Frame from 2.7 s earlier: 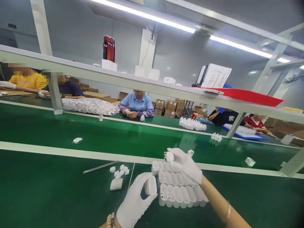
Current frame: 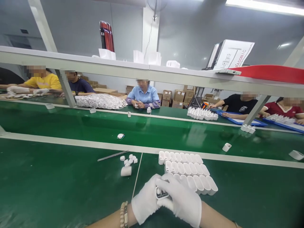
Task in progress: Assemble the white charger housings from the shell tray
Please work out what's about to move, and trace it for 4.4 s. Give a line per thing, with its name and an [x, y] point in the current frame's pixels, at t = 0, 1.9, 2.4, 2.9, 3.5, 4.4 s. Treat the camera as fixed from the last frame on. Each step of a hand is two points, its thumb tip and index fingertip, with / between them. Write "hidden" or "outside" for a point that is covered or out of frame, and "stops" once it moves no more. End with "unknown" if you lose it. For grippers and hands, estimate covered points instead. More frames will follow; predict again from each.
white charger shell: [161, 192] [190, 143] stops
white charger shell: [161, 157] [155, 169] [154, 173] [153, 174] [154, 176] [157, 196]
circuit board with white pad: [121, 136] hidden [158, 170] [157, 172] [157, 175] [156, 196]
left hand: [169, 200]/[164, 190] [155, 176]/[157, 164] [155, 176]/[158, 164] [156, 176]/[158, 168] [158, 179]/[161, 171] [168, 203]/[162, 206]

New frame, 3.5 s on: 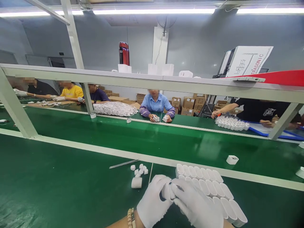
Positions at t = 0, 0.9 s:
white charger shell: [166, 191] [170, 217]
circuit board with white pad: [172, 191] [172, 217]
left hand: [171, 195]/[174, 186] outside
right hand: [177, 195]/[170, 195] [174, 206]/[175, 214]

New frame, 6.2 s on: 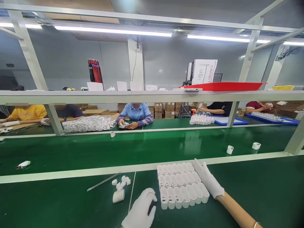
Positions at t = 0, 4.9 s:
white charger shell: [119, 196] [124, 208]
left hand: [151, 208]/[157, 202] [123, 216]/[129, 206]

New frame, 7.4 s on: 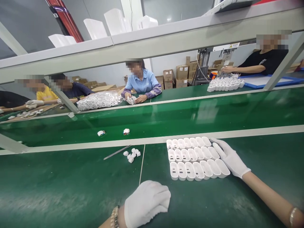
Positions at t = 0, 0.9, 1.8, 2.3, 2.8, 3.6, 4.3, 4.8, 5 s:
white charger shell: [165, 203] hidden [154, 184] [148, 182] [142, 180] [145, 182] [148, 183] stops
white charger shell: [174, 171] [174, 171] [174, 171] [174, 171] [174, 171] [174, 171] [174, 171] [162, 160] [159, 153]
circuit board with white pad: [126, 132] [126, 132] [126, 132] [126, 132] [126, 132] [151, 132] [163, 126] hidden hidden
left hand: [173, 209]/[163, 208] [167, 216]/[166, 216] [156, 189]/[159, 170] [150, 180]/[153, 164] [137, 189]/[145, 182] [151, 190]/[158, 175] [157, 186]/[160, 168] [166, 165]/[164, 171] [166, 161]/[164, 149]
right hand: [214, 144]/[210, 140] [215, 142]/[211, 140] [215, 143]/[210, 140] [216, 144]/[211, 140] [222, 139]/[218, 135] [163, 131]/[166, 130] [168, 124]/[169, 124] [184, 152]/[173, 132] [186, 161]/[183, 141]

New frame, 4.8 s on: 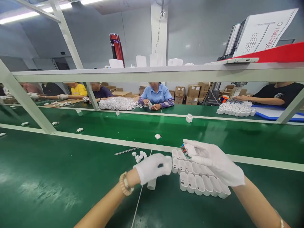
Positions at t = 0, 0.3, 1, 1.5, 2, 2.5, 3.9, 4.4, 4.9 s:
white charger shell: [168, 163] [172, 152] [173, 162] [176, 161] [174, 161] [176, 161] [179, 154] [208, 149] [236, 143]
circuit board with white pad: [188, 150] [195, 148] [189, 157] [187, 161] [185, 158] [188, 159] hidden hidden hidden
circuit board with white pad: [158, 136] [158, 136] [158, 136] [158, 136] [158, 136] [158, 136] [158, 136] [158, 136] [210, 143]
left hand: [171, 169]/[168, 174] [176, 160]/[176, 150] [168, 163]/[182, 152] [171, 163]/[181, 149] [172, 163]/[178, 147] [173, 166]/[179, 148] [175, 170]/[171, 142] [175, 169]/[175, 170] [174, 170]/[175, 169]
right hand: [190, 156]/[182, 141] [191, 163]/[191, 148] unknown

